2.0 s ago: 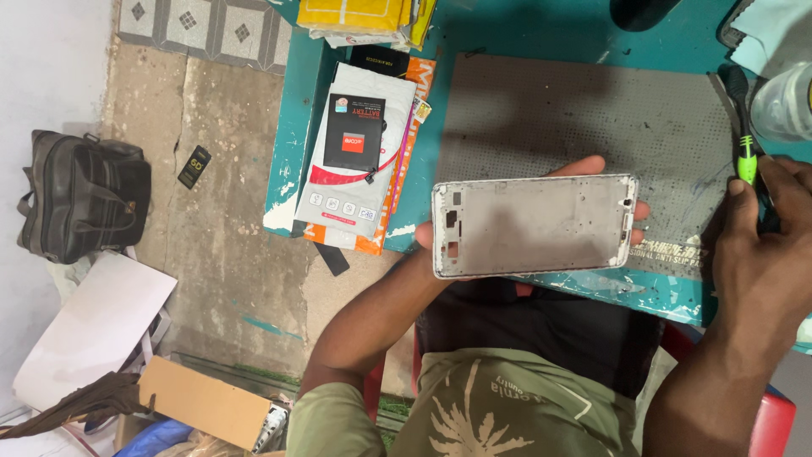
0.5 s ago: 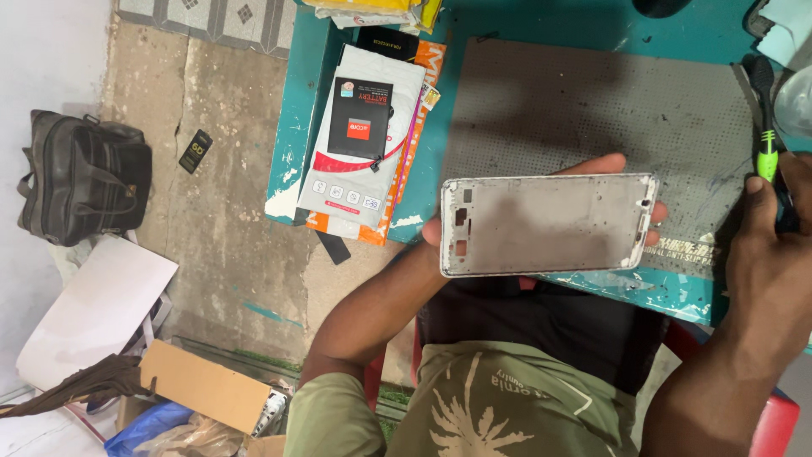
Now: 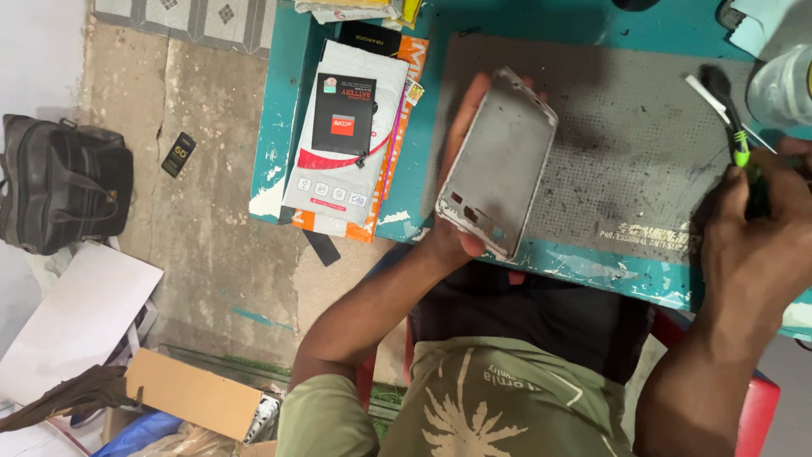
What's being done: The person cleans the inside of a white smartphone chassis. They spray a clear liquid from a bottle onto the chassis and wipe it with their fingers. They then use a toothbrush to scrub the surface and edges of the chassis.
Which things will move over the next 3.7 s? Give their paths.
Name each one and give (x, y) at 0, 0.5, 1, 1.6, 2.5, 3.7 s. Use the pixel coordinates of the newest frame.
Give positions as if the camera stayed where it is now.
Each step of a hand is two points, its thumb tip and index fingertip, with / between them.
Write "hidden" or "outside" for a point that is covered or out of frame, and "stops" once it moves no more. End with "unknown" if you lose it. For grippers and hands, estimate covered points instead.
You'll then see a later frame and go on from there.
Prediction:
white smartphone chassis: (499, 165) (504, 159) (517, 201) (511, 228) (497, 129) (534, 282)
green and black toothbrush: (741, 150) (705, 166) (774, 160) stops
clear spray bottle: (787, 86) (787, 86) (787, 86) (787, 86) (750, 301) (639, 291)
left hand: (468, 253)/(481, 85) (520, 262)/(453, 91) (485, 196)/(362, 137) (435, 268)/(416, 99) (488, 171)/(356, 2) (455, 357)/(498, 175)
right hand: (743, 188)/(755, 164) (692, 193)/(702, 175) (614, 241)/(584, 214) outside outside (624, 288)/(721, 229)

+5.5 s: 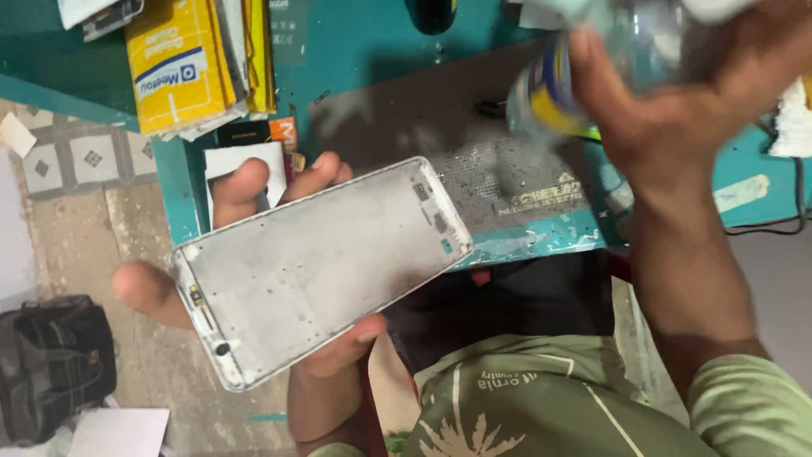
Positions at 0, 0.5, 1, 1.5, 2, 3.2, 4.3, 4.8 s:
white smartphone chassis: (322, 272) (297, 261) (305, 236) (308, 228) (307, 223) (329, 200) stops
green and black toothbrush: (577, 131) (577, 131) (549, 127) (541, 222) (503, 299) (488, 254) (500, 240) (490, 232)
clear spray bottle: (603, 66) outside (550, 11) stops
left hand: (352, 345)/(263, 190) (187, 299)/(133, 164) (269, 295)/(166, 156) (272, 283)/(183, 129) (295, 286)/(197, 141) (275, 233)/(244, 156) (253, 224)/(259, 149) (253, 227)/(263, 150)
right hand: (577, 65)/outside outside (521, 135)/(529, 123) (505, 219)/(508, 199) (470, 287)/(472, 278) (455, 244)/(459, 229) (477, 242)/(484, 204) (457, 233)/(465, 198)

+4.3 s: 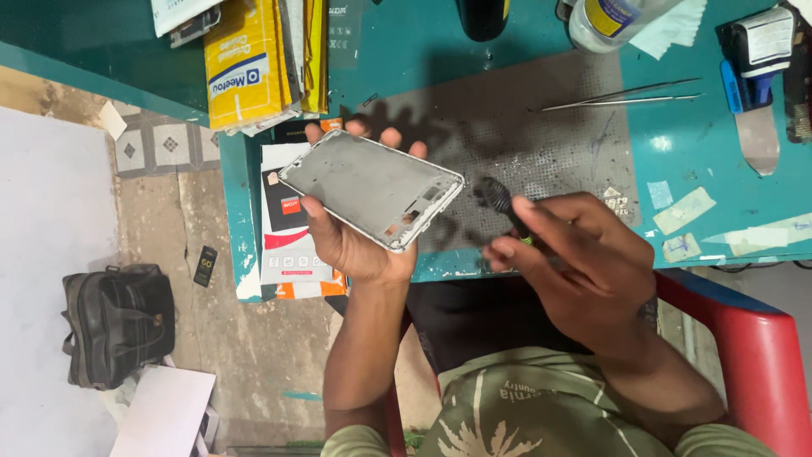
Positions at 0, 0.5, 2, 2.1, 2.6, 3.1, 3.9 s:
white smartphone chassis: (370, 188) (372, 192) (369, 178) (372, 181) (374, 180) (385, 178) (357, 234)
green and black toothbrush: (533, 244) (524, 234) (532, 234) (520, 233) (506, 225) (507, 236) (553, 240)
left hand: (303, 206)/(315, 138) (303, 208)/(318, 139) (299, 194)/(320, 139) (302, 194)/(328, 140) (311, 196)/(334, 146) (325, 199)/(326, 149) (372, 287)/(273, 215)
right hand: (510, 244)/(521, 207) (492, 233)/(502, 199) (502, 226)/(513, 198) (494, 228)/(505, 201) (475, 217)/(485, 188) (460, 242)/(467, 214) (516, 233)/(515, 202)

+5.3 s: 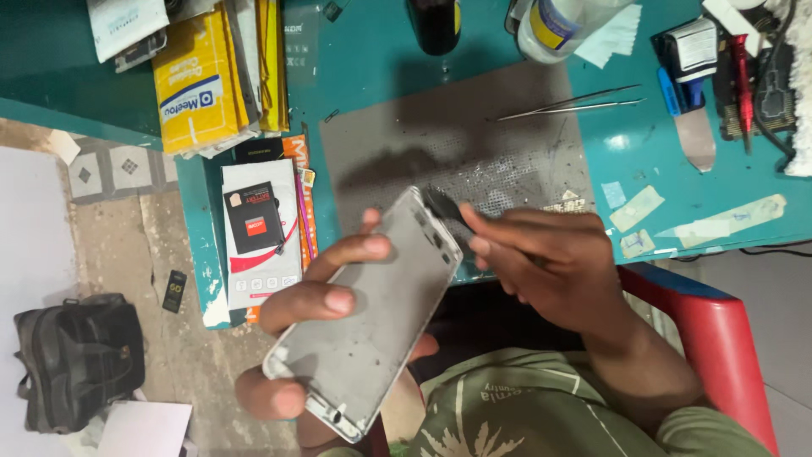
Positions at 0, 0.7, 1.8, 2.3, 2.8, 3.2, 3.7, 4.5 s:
white smartphone chassis: (365, 314) (328, 341) (319, 337) (340, 335) (334, 349) (341, 347) (339, 354) (348, 354)
green and black toothbrush: (497, 249) (518, 249) (557, 261) (523, 266) (516, 280) (502, 268) (503, 268) (508, 264)
left hand: (415, 371)/(310, 383) (323, 391)/(290, 336) (224, 435)/(281, 341) (248, 444)/(303, 361) (255, 449)/(308, 363) (406, 405)/(311, 372) (405, 406)/(306, 376) (414, 409)/(308, 440)
right hand: (481, 255)/(467, 217) (491, 257)/(479, 219) (525, 265)/(513, 238) (491, 262)/(491, 227) (483, 273)/(486, 247) (474, 265)/(473, 239) (473, 262)/(472, 237) (477, 258)/(477, 236)

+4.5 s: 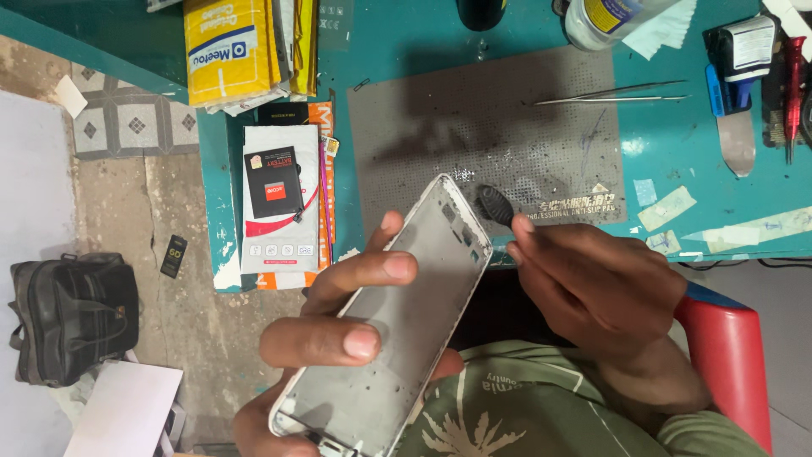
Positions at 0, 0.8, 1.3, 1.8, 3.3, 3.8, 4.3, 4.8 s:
white smartphone chassis: (383, 328) (379, 321) (374, 320) (400, 331) (334, 337) (320, 337) (324, 258) (357, 258)
green and black toothbrush: (552, 251) (552, 257) (551, 269) (542, 244) (562, 248) (556, 258) (548, 303) (517, 317)
left hand: (442, 390)/(348, 412) (451, 374)/(352, 364) (454, 364)/(344, 364) (461, 384)/(385, 360) (188, 406)/(277, 353) (320, 430)/(138, 380) (359, 337)/(194, 292) (381, 309)/(278, 240)
right hand: (516, 243)/(524, 219) (514, 247)/(524, 226) (514, 255)/(522, 233) (505, 231)/(511, 207) (524, 230)/(539, 208) (507, 266)/(511, 248) (503, 290)/(501, 279) (500, 296)/(499, 276)

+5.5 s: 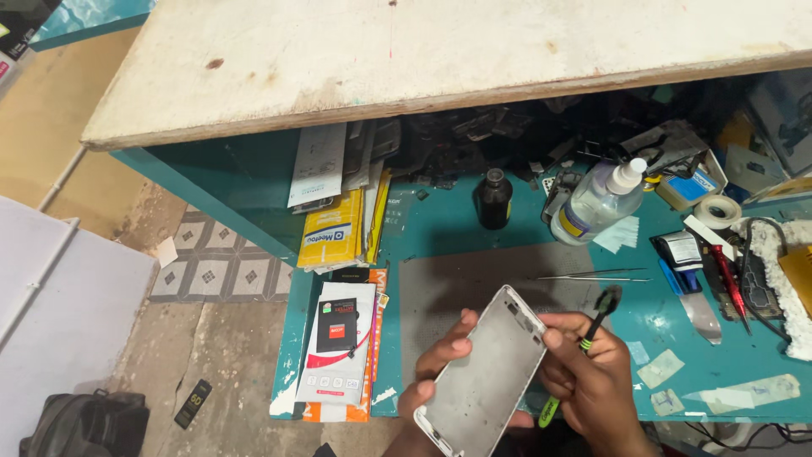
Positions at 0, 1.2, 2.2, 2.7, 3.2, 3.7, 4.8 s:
white smartphone chassis: (483, 374) (438, 390) (421, 384) (452, 347) (459, 345) (475, 355) (472, 358)
green and black toothbrush: (581, 350) (534, 310) stops
clear spray bottle: (596, 203) (596, 203) (613, 347) (538, 400) (540, 405) (539, 376) (603, 358)
left hand: (528, 431)/(434, 372) (372, 320)/(416, 283) (346, 333)/(392, 284) (457, 364)/(400, 308) (500, 435)/(421, 299) outside/(437, 294) (488, 398)/(427, 306)
right hand: (556, 335)/(541, 320) (538, 311)/(549, 275) (622, 367)/(660, 249) (512, 432)/(516, 346) (505, 450)/(520, 354) (510, 413)/(523, 327) (570, 382)/(615, 296)

